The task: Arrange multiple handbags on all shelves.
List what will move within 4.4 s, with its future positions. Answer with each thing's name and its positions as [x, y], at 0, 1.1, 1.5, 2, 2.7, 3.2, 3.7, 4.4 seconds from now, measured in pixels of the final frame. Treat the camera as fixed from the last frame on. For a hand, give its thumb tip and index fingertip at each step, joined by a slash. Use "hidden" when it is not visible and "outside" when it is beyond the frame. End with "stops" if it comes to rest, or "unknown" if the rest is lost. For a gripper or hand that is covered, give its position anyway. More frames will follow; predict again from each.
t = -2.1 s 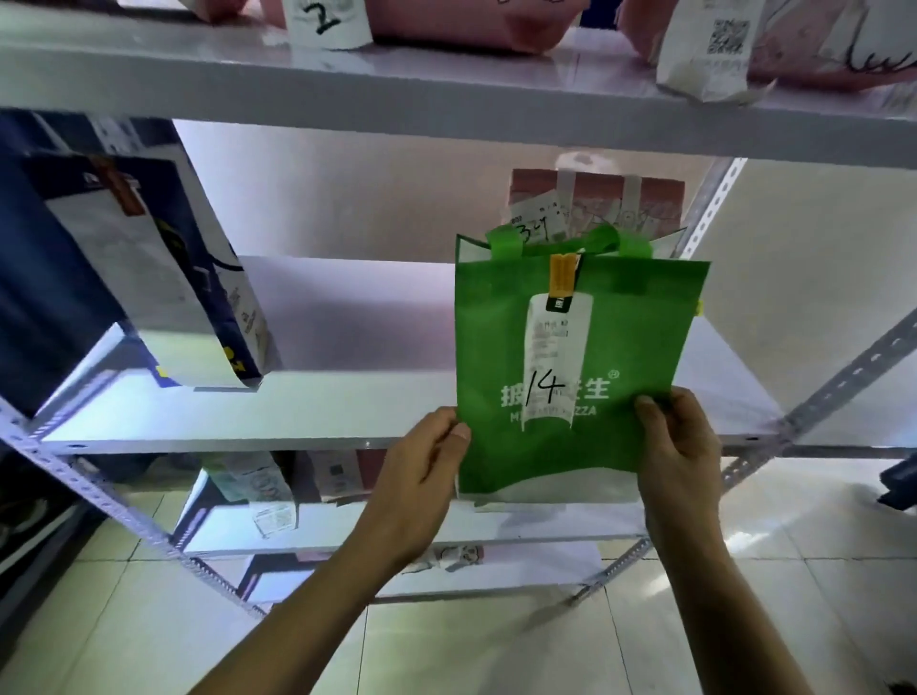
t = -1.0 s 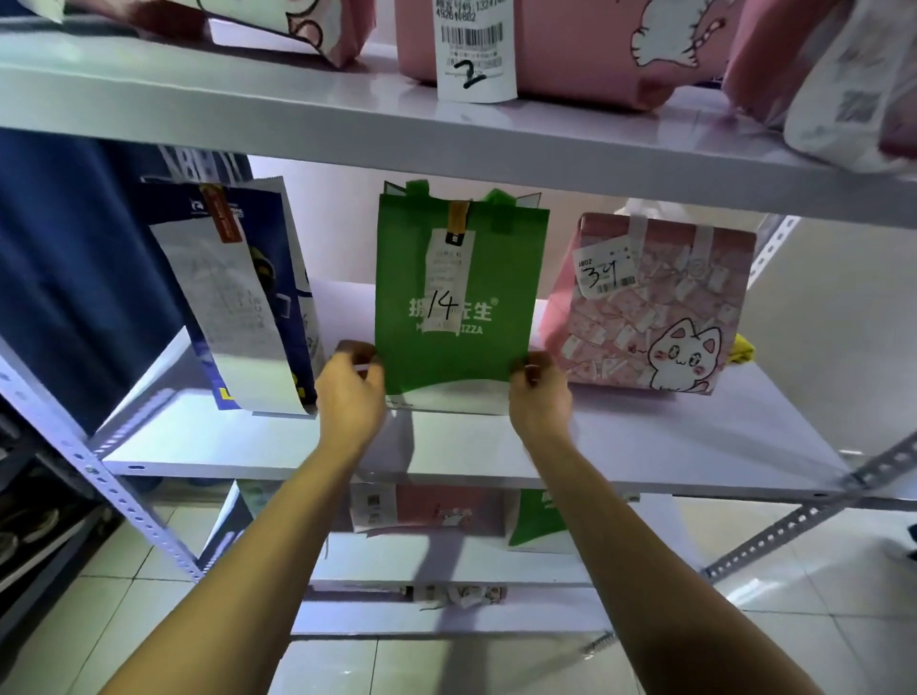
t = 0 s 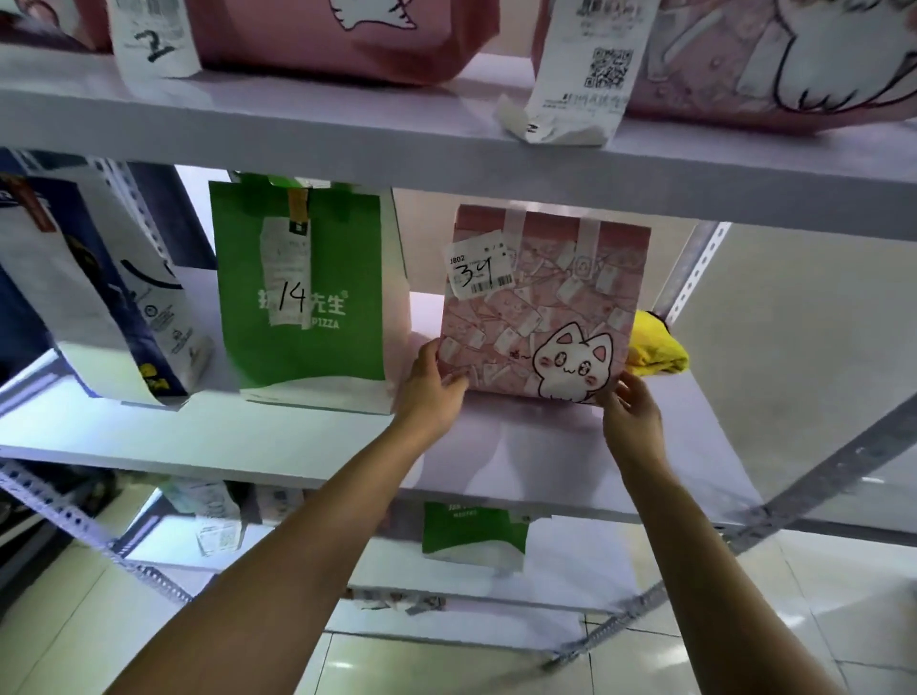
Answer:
pink cat-pattern bag with label marked 39: [542, 304] [551, 326] [551, 326] [551, 326] hidden hidden hidden hidden
left hand: [464, 378]/[444, 344] [415, 455]/[420, 433] [316, 531]/[335, 518] [111, 627]/[136, 616] [148, 620]/[165, 609] [175, 596]/[189, 588] [227, 564]/[240, 537] [259, 541]/[270, 519]
right hand: [598, 385]/[607, 372] [609, 455]/[613, 435] [463, 513]/[455, 493] [241, 601]/[226, 588] [250, 582]/[235, 574] [248, 574]/[235, 564] [312, 562]/[315, 539] [353, 545]/[380, 517]

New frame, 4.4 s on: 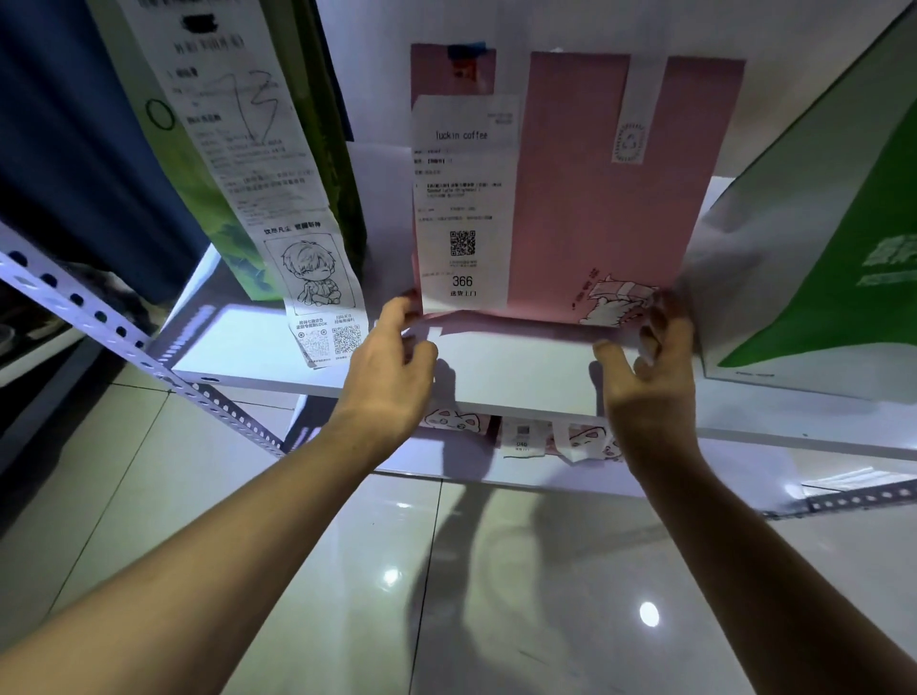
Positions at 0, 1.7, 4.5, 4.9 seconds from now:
plain pink coffee bag with receipt 366: [562, 189] [514, 166] [605, 139] [605, 139]
left hand: [419, 338]/[430, 300] [451, 285]/[418, 287] unknown

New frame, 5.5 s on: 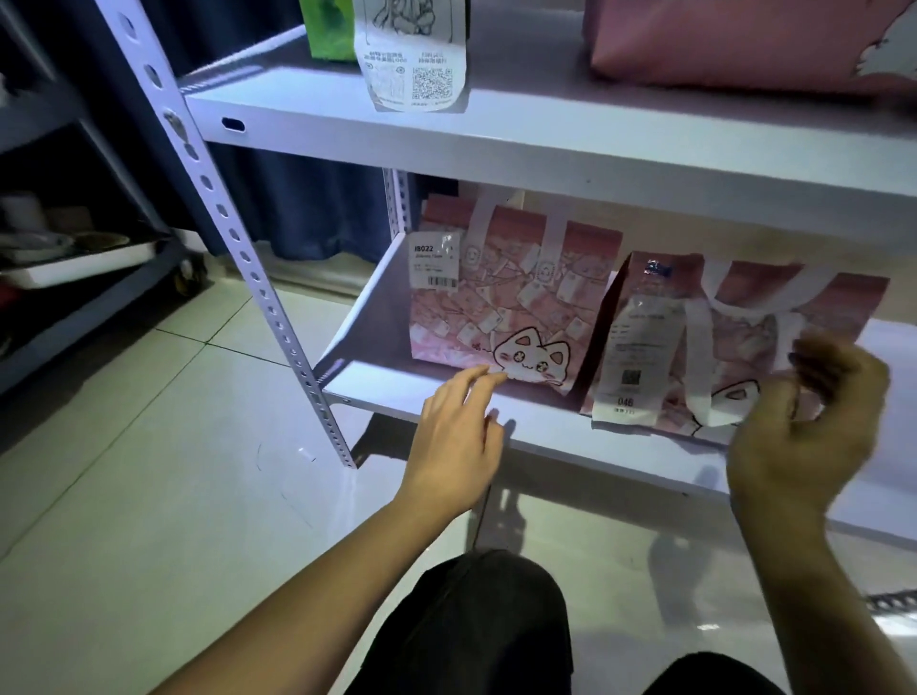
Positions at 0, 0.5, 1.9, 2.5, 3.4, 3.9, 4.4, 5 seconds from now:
pink cat-pattern bag with receipt 046: [724, 348] [724, 348] [753, 369] outside hidden outside outside outside
tall green tea bag with long receipt: [387, 36] [387, 36] [387, 36] [387, 36] [387, 36] [387, 36] outside outside

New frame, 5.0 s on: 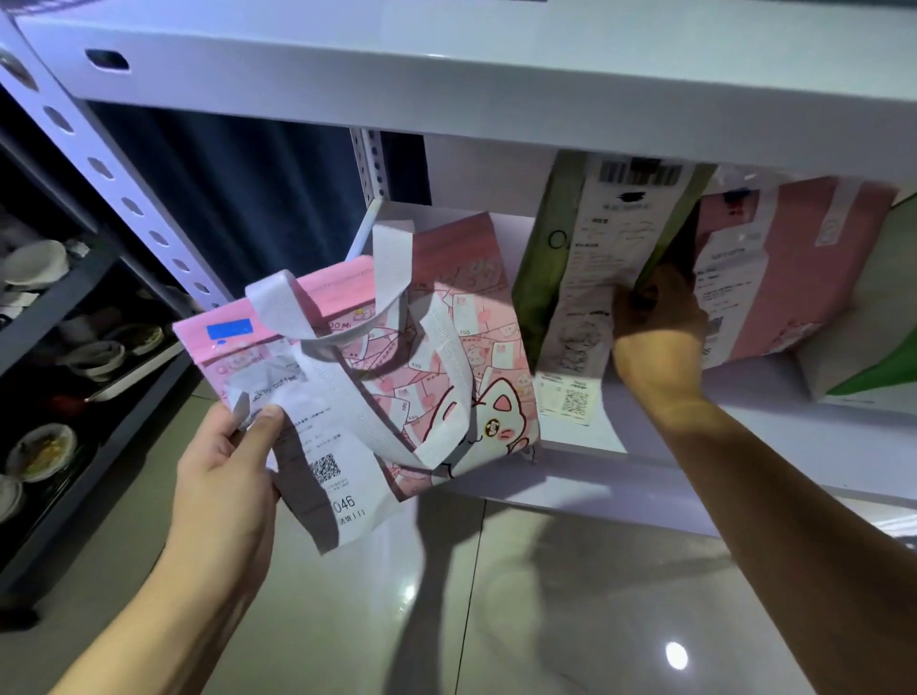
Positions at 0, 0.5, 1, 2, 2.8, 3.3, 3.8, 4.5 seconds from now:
pink cat-pattern bag with receipt 046: [375, 373] [443, 323] [457, 275] [426, 312] stops
tall green tea bag with long receipt: [602, 272] [680, 286] [662, 293] [642, 287] [611, 274] stops
green Mister Pizza bag with small label: [871, 322] [871, 322] [871, 322] [871, 322] [871, 322] [871, 322] [871, 322] outside
left hand: [276, 407]/[293, 383] [353, 340]/[359, 331] [361, 253]/[370, 242] [506, 399]/[515, 339] [743, 424]/[753, 374] [889, 409]/[890, 367] outside outside
right hand: [629, 287]/[639, 284] [697, 332]/[706, 313] [683, 328]/[686, 318] [706, 371]/[711, 348] [886, 391]/[868, 357] outside outside outside

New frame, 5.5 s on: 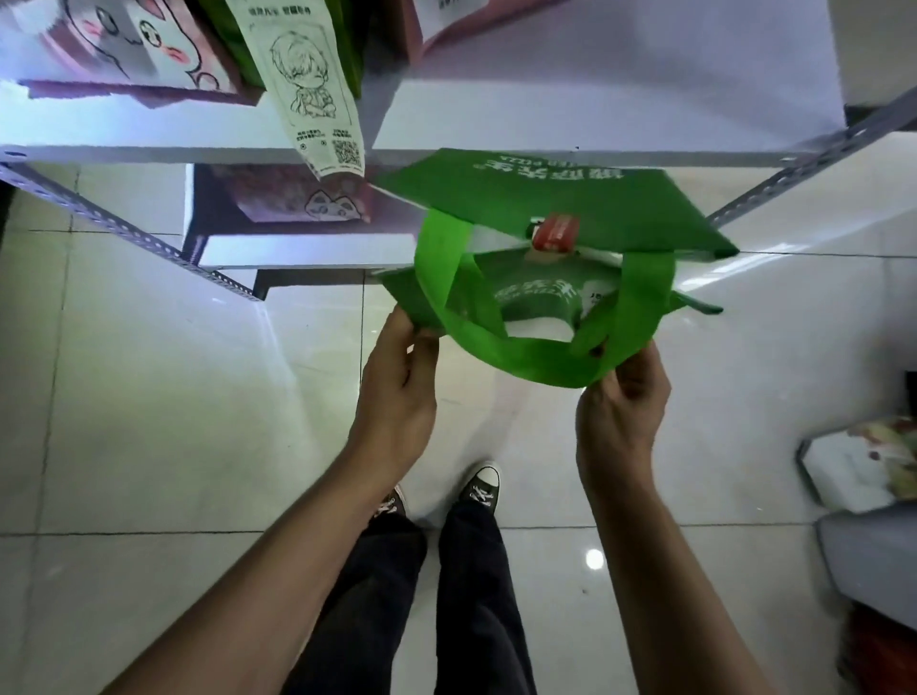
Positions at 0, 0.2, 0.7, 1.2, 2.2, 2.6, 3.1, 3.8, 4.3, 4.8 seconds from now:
plain pink coffee bag with receipt 366: [466, 17] [466, 17] [466, 17] [466, 17] [466, 17] [466, 17] [466, 17] outside outside outside
green Mister Pizza bag with small label: [545, 272] [478, 293] [430, 332] [468, 198] [469, 191] stops
left hand: [423, 336]/[445, 318] [375, 365]/[379, 331] [360, 361]/[363, 324] [414, 232]/[420, 206] [430, 238]/[440, 217] [455, 181]/[468, 157] [460, 72]/[403, 10] [566, 50]/outside [638, 59]/[640, 6] [577, 88]/outside
right hand: [584, 341]/[577, 324] [526, 348]/[516, 342] [477, 341]/[475, 330] [510, 204]/[506, 188] [513, 215]/[507, 202] [521, 140]/[506, 120] outside [762, 19]/outside [829, 49]/[850, 5] [722, 68]/[767, 16]

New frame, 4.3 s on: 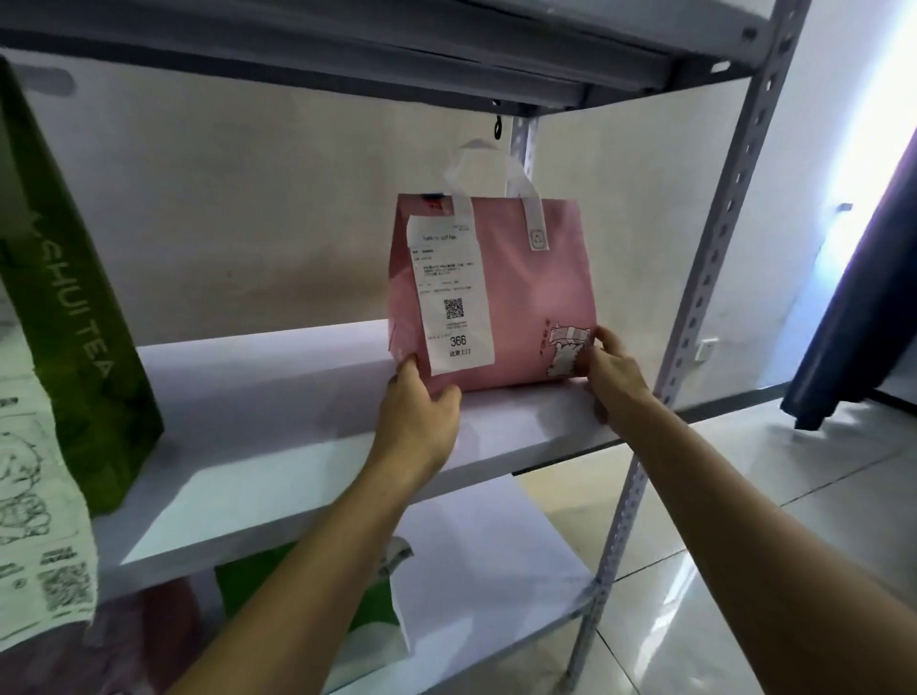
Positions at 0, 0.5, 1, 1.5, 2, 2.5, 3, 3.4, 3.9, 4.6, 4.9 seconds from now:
tall green tea bag with long receipt: [60, 322] [60, 322] [60, 322] [60, 322] outside [143, 290] [299, 272] [276, 272] stops
left hand: [450, 381]/[434, 353] [390, 397]/[356, 334] outside outside outside [109, 441]/[62, 373] [282, 387]/[244, 325] [178, 409]/[135, 334] outside outside outside
right hand: [591, 348]/[581, 327] [522, 363]/[530, 327] [173, 405]/[165, 351] [55, 418]/[35, 364] [41, 419]/[27, 398] [230, 378]/[212, 366] [333, 364]/[339, 333] [286, 344]/[305, 281] outside outside/[3, 394] outside

